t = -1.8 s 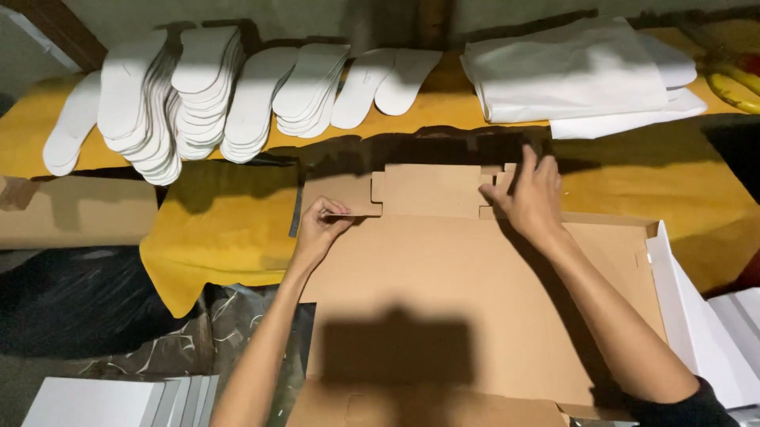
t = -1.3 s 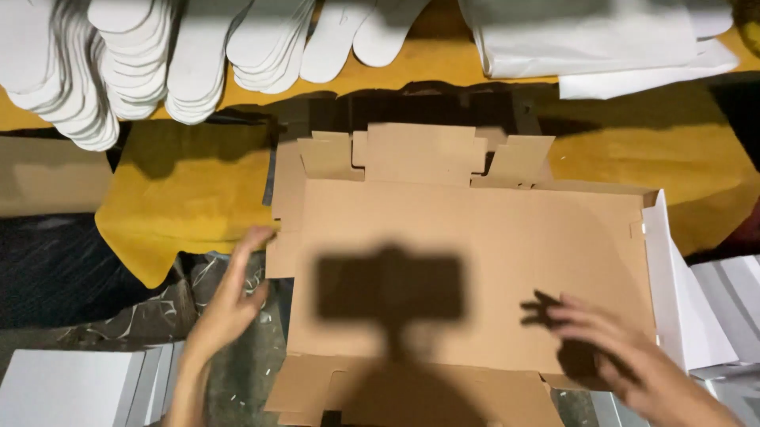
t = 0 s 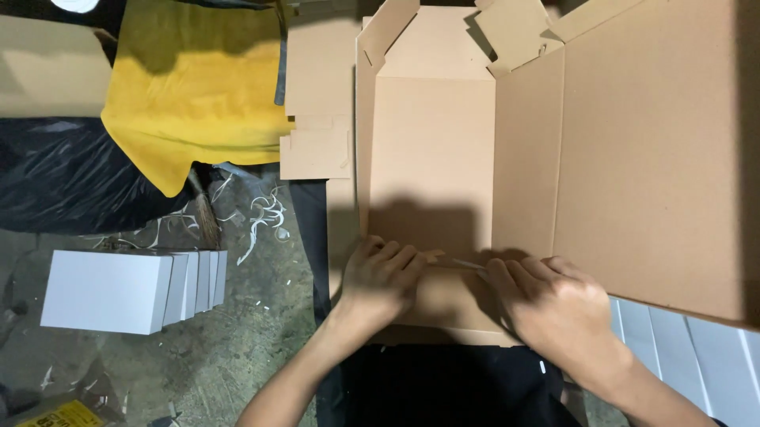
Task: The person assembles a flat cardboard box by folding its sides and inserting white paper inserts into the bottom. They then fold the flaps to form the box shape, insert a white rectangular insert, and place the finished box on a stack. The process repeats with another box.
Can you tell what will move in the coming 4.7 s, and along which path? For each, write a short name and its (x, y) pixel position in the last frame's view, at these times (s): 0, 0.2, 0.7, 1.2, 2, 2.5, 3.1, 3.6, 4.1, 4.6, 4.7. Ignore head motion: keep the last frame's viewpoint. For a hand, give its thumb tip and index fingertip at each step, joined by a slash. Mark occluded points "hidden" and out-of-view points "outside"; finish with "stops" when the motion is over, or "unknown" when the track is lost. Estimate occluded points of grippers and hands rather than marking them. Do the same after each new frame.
white and brown cardboard shoe box: (493, 178) (493, 176) (494, 173) (489, 179) (476, 150) (479, 144) (488, 155) (491, 175) (463, 182) (408, 162) (404, 168)
left hand: (410, 262)/(428, 260) (421, 260)/(440, 253) (431, 270)/(422, 286) (359, 313)/(358, 300) (405, 294)/(378, 260) (406, 268)/(375, 231) (432, 273)/(356, 212) (501, 286)/(527, 266) (518, 291)/(547, 260) (507, 238)/(515, 204) (500, 208)/(510, 179)
right hand: (481, 271)/(496, 271) (476, 267)/(502, 280) (492, 284)/(482, 282) (559, 315)/(564, 307) (508, 296)/(506, 253) (500, 261)/(513, 240) (508, 257)/(514, 250) (536, 287)/(540, 282) (546, 269)/(549, 255) (522, 210)/(521, 207) (516, 209)/(513, 218)

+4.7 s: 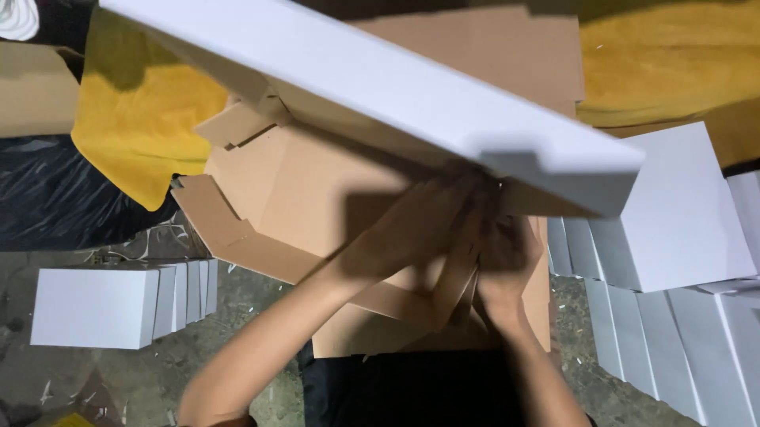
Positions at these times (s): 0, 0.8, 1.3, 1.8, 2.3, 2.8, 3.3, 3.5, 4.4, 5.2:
white and brown cardboard shoe box: (380, 178) (369, 172) (362, 172) (360, 174) (351, 169) (336, 172) (359, 159) (395, 161) (429, 145) (429, 148)
left hand: (475, 219)/(485, 187) (431, 254)/(431, 246) (440, 297)/(444, 277) (440, 293)/(434, 286) (433, 284)/(434, 287) (310, 346)/(313, 341) (254, 251)/(284, 236) (285, 281)/(311, 275) (395, 260)/(419, 254) (411, 275)/(439, 249)
right hand: (492, 218)/(490, 227) (481, 296)/(481, 286) (457, 291)/(472, 301) (466, 299)/(464, 293) (449, 283)/(453, 266) (546, 169)/(547, 171) (371, 320)/(366, 299) (452, 305)/(443, 302) (500, 253)/(499, 251) (481, 259)/(478, 273)

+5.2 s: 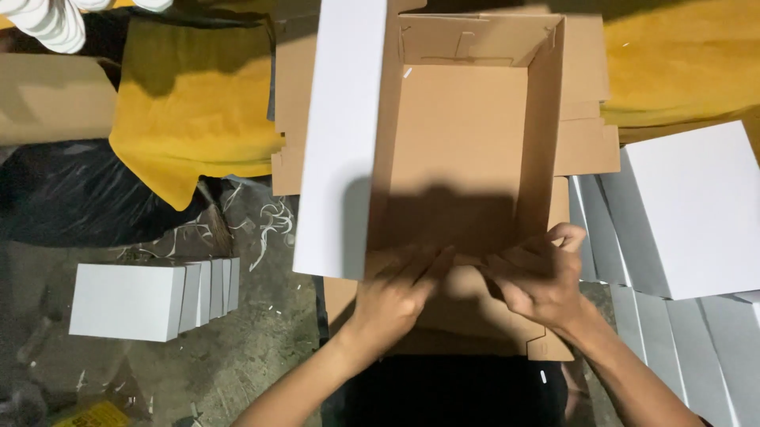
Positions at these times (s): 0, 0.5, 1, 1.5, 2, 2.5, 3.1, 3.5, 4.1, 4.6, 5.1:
white and brown cardboard shoe box: (439, 148) (449, 150) (448, 154) (469, 152) (466, 150) (442, 152) (427, 153) (423, 152) (421, 157) (485, 179) (496, 205)
left hand: (421, 274)/(449, 248) (442, 265)/(460, 253) (388, 318)/(364, 295) (410, 310)/(396, 277) (403, 300)/(404, 277) (515, 265)/(531, 248) (505, 262)/(531, 254) (502, 258)/(513, 259) (445, 284)/(449, 290) (394, 288)/(406, 276) (388, 296)/(394, 285)
right hand: (491, 259)/(488, 273) (484, 270)/(491, 267) (519, 319)/(519, 308) (534, 318)/(534, 265) (534, 266)/(549, 243) (538, 265)/(552, 257) (536, 263)/(536, 260) (519, 261)/(533, 247) (460, 283)/(471, 297) (409, 298)/(407, 296) (414, 280)/(407, 285)

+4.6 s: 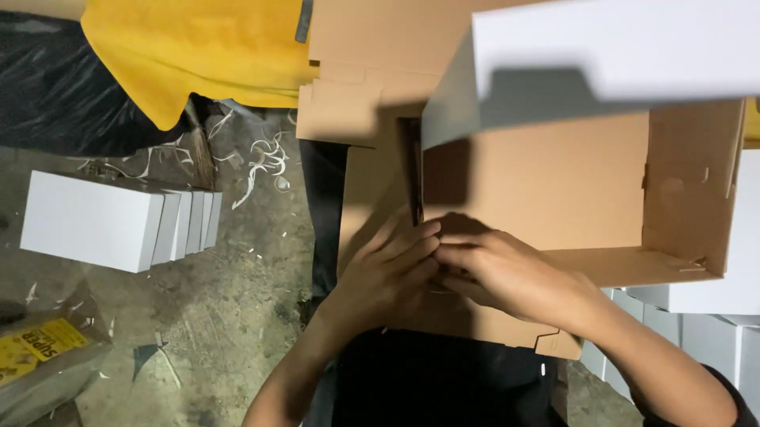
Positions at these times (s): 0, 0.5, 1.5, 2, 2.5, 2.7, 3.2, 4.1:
white and brown cardboard shoe box: (570, 166) (575, 198) (572, 174) (556, 165) (516, 166) (505, 214) (513, 187) (537, 123)
left hand: (434, 267)/(448, 256) (424, 274)/(432, 263) (400, 170)/(397, 172) (403, 180)/(406, 182) (357, 295)/(305, 259) (331, 198)/(326, 151) (368, 227)/(350, 182) (401, 49)/(390, 30)
right hand: (447, 281)/(444, 277) (465, 265)/(449, 267) (437, 142)/(445, 142) (427, 162)/(434, 156) (600, 323)/(603, 265) (616, 272)/(640, 232) (683, 291)/(674, 215) (718, 63)/(711, 6)

